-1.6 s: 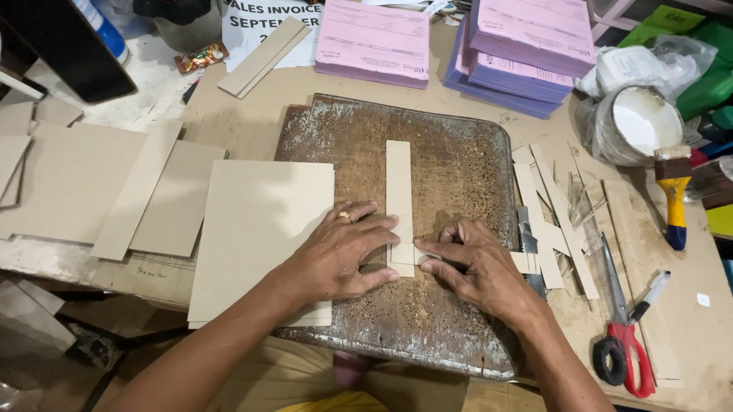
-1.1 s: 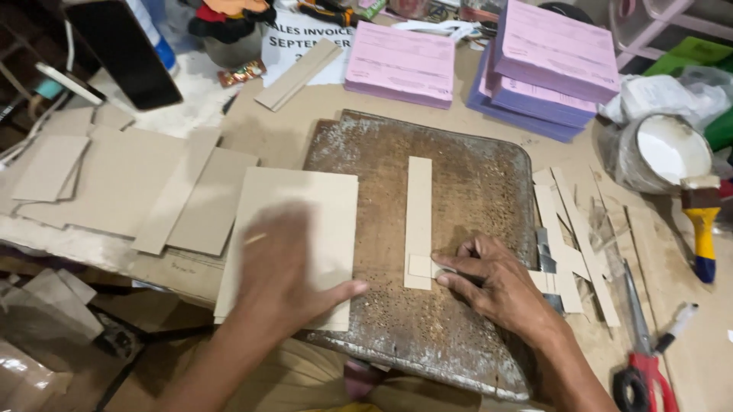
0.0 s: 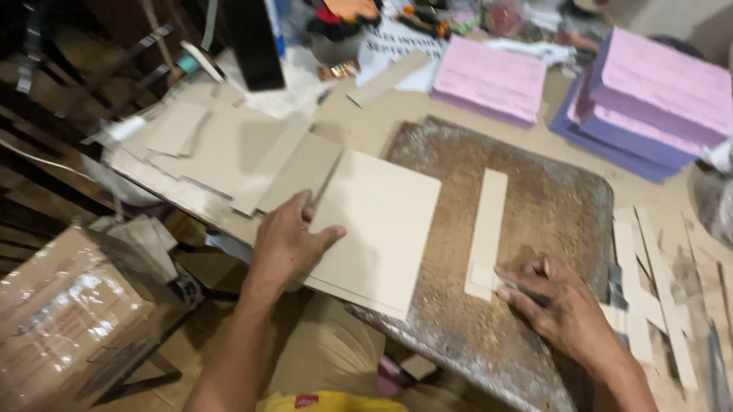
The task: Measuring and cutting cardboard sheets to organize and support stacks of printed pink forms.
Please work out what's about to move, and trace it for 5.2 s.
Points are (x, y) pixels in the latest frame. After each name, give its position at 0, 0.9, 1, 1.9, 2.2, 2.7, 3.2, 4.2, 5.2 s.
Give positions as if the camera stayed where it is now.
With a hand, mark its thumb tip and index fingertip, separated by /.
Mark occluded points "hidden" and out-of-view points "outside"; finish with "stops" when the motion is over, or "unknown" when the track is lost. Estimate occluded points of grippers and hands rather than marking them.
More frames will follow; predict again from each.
marked cardboard measuring strip: (547, 300) (495, 281) (489, 296) (510, 305) (573, 290) (573, 297) (607, 353) (532, 293) (546, 292)
large cardboard sheet with pencil mark: (372, 231) (363, 230) (364, 228) (423, 215) (421, 282) (461, 280) (450, 263) (415, 203) (423, 205)
large plain cardboard sheet: (364, 246) (364, 245) (366, 242) (388, 285) stops
left hand: (343, 228)/(314, 208) (315, 225)/(320, 214) (315, 225)/(322, 216) (333, 241)/(339, 228) (333, 264)/(336, 267) (336, 319)/(353, 248) (380, 322)/(384, 319) (387, 220)/(358, 173) (406, 213)/(365, 171)
right hand: (506, 298)/(497, 271) (485, 293)/(493, 257) (448, 297)/(453, 260) (488, 251)/(506, 253) (534, 278)/(518, 255) (531, 278)/(546, 259) (550, 316)/(558, 314) (527, 312)/(523, 278) (513, 298)/(505, 282)

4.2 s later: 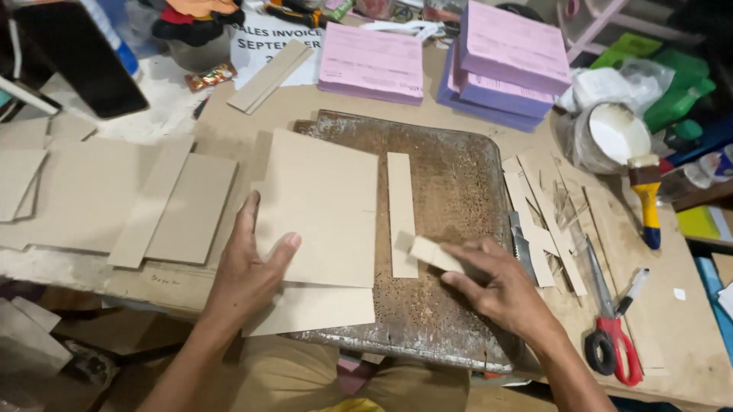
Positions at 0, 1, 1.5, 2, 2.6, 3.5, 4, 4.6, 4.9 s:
large cardboard sheet with pencil mark: (318, 211) (322, 213) (341, 204) (343, 202) (342, 209) stops
left hand: (295, 235)/(252, 190) (314, 221)/(260, 186) (325, 212)/(278, 177) (331, 213)/(287, 169) (329, 221)/(294, 175) (341, 236)/(294, 180) (345, 240)/(294, 180) (347, 240)/(294, 180) (353, 246)/(296, 179)
right hand: (452, 281)/(443, 250) (438, 272)/(428, 258) (439, 273)/(428, 258) (434, 278)/(420, 251) stops

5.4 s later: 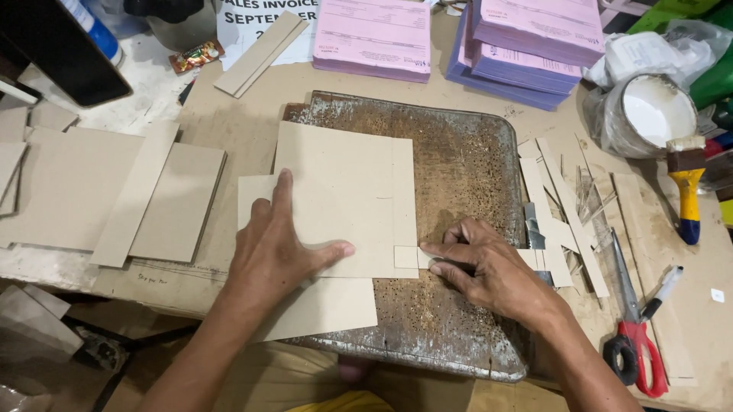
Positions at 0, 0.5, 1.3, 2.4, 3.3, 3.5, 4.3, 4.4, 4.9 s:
marked cardboard measuring strip: (470, 259) (470, 259) (473, 259) (458, 149) (459, 148) (459, 149) (467, 227) (463, 230) (484, 231)
left hand: (354, 250)/(281, 167) (376, 255)/(295, 191) (393, 260)/(350, 176) (393, 254)/(395, 165) (396, 256)/(396, 164) (396, 257)/(396, 163) (394, 257)/(397, 166) (392, 259)/(396, 167) (389, 261)/(393, 167)
right hand: (435, 279)/(421, 245) (435, 279)/(422, 247) (435, 279)/(422, 249) (429, 165)/(415, 143) (427, 165)/(413, 143) (427, 165)/(413, 143) (471, 243)/(446, 216) (461, 254)/(450, 225) (487, 235)/(477, 219)

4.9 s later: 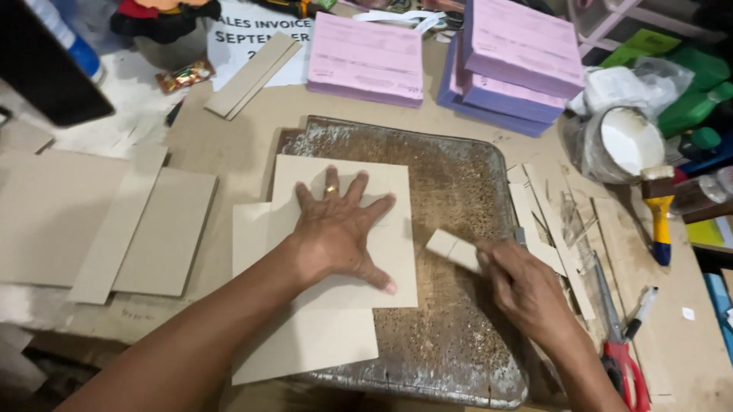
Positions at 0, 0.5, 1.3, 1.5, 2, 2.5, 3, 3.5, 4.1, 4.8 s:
marked cardboard measuring strip: (481, 260) (460, 290) (466, 288) (467, 289) (465, 287) (467, 288) (469, 288) (469, 287) (463, 217) (452, 187)
right hand: (484, 264)/(475, 248) (448, 293)/(432, 277) (437, 304)/(431, 283) (437, 303)/(429, 281) (437, 309)/(430, 283) (436, 305)/(428, 284) (437, 302)/(428, 284) (438, 302)/(428, 282) (454, 230)/(445, 204) (437, 202)/(423, 181)

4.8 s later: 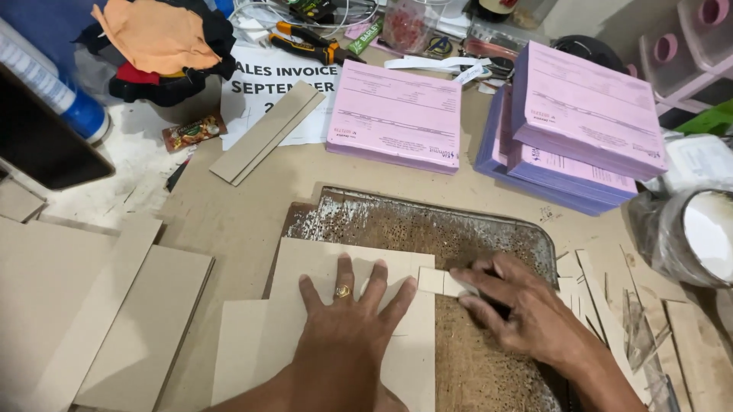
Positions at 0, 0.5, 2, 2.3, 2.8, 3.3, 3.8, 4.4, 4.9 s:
marked cardboard measuring strip: (487, 290) (489, 276) stops
left hand: outside/(411, 282) (391, 404)/(410, 281) outside/(416, 287) outside/(417, 287) outside/(417, 287) outside/(415, 286) outside/(416, 288) outside/(413, 283) outside/(408, 279)
right hand: (467, 305)/(451, 275) (457, 291)/(441, 261) (455, 293)/(440, 264) stops

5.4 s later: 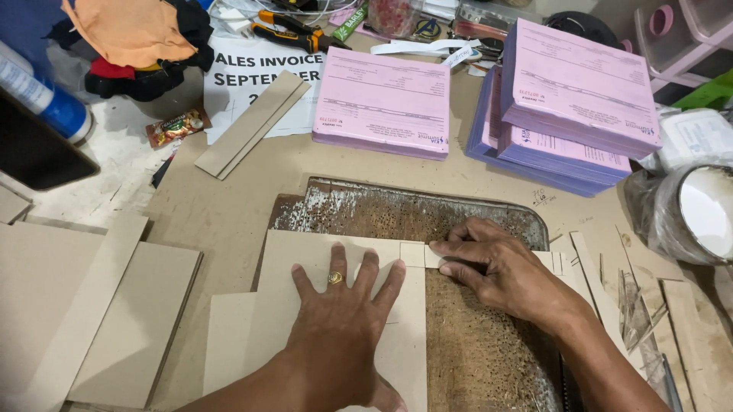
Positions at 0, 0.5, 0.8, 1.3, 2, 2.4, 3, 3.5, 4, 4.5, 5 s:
marked cardboard measuring strip: (480, 259) (480, 258) (488, 273) outside (495, 410) outside (555, 375) stops
large cardboard sheet with pencil mark: (329, 324) (328, 324) (330, 331) (326, 335) (326, 336) (326, 335) (326, 320) (335, 327) (338, 343) (333, 348) (328, 333)
black-handled knife: hidden hidden hidden (576, 403) (576, 403) (576, 403) (576, 403) (576, 403) outside outside (419, 302)
left hand: outside/(400, 263) outside/(401, 262) (401, 409)/(400, 264) outside/(402, 271) outside/(402, 270) outside/(396, 281) (382, 394)/(394, 264) (382, 394)/(394, 265) outside/(389, 281) outside/(390, 275) (376, 410)/(390, 265)
right hand: (443, 278)/(429, 255) (444, 277)/(430, 254) (465, 294)/(450, 266) outside/(448, 401) outside/(439, 406) outside outside outside outside outside (415, 323)/(434, 276)

